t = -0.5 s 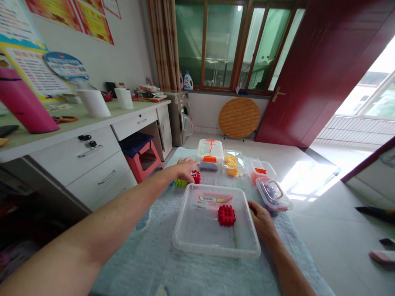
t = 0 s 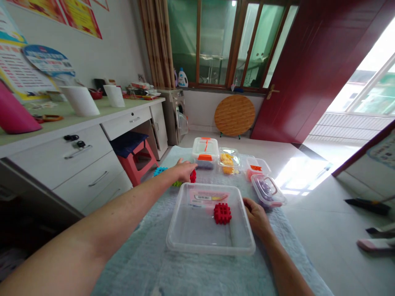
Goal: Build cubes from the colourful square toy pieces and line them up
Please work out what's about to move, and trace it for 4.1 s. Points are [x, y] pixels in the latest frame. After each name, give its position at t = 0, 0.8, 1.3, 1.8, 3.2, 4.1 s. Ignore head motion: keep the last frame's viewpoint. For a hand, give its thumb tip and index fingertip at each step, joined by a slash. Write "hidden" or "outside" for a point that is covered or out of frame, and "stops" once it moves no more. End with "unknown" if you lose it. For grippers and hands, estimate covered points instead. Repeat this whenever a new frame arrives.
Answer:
red toy block with white window: [193, 175] [207, 181] [210, 233] [225, 235] stops
left hand: [189, 185]/[196, 171] [200, 191]/[209, 180] [205, 241]/[212, 226] [211, 225]/[212, 206] [214, 199]/[224, 192] [193, 184]/[195, 182]

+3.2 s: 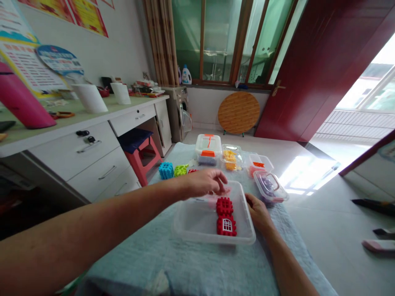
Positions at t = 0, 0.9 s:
left hand: [216, 191]/[226, 185] [196, 179]/[198, 177]

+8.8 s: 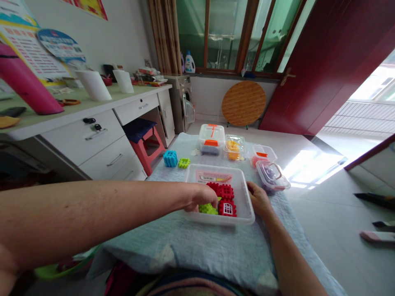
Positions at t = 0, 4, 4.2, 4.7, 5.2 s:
lime green toy block: [184, 163] [213, 190] [209, 195] [205, 196] [202, 197]
left hand: [216, 208]/[219, 209] [203, 202]/[221, 186] [204, 205]/[219, 188] [202, 198]/[207, 188] [202, 191]/[206, 192]

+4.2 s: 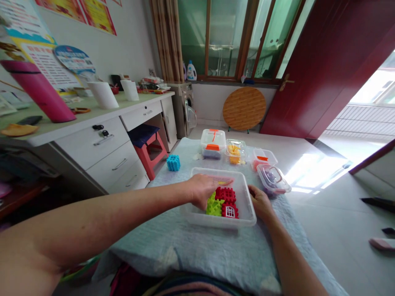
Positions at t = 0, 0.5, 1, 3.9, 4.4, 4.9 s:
lime green toy block: [211, 198] [208, 199] [204, 200] [200, 193] stops
left hand: [207, 208]/[220, 191] [204, 202]/[209, 191] [204, 194]/[208, 195] [170, 167]/[178, 157] [171, 167]/[177, 159] [171, 164]/[177, 156]

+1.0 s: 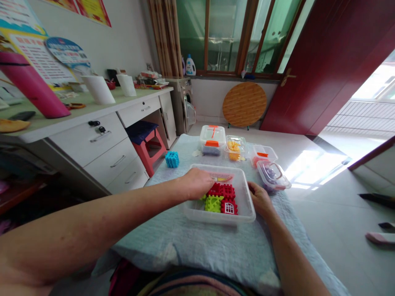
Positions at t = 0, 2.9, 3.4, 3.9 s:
left hand: [203, 190]/[207, 192] [169, 163]/[177, 153] [170, 163]/[176, 156] [169, 160]/[176, 152]

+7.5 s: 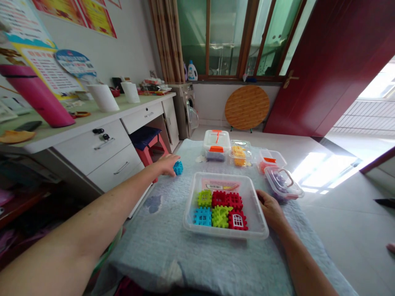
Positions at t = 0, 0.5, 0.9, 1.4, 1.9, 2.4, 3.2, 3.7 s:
blue toy block: [178, 167] [179, 167] [179, 167] [182, 149] [211, 200] [209, 204] [209, 205] hidden
left hand: [174, 176]/[180, 159] [174, 173]/[180, 165] [174, 172]/[180, 164] [182, 160]/[187, 149] [204, 202]/[211, 191] [206, 201]/[208, 193] [206, 201]/[209, 196] [205, 208]/[211, 205]

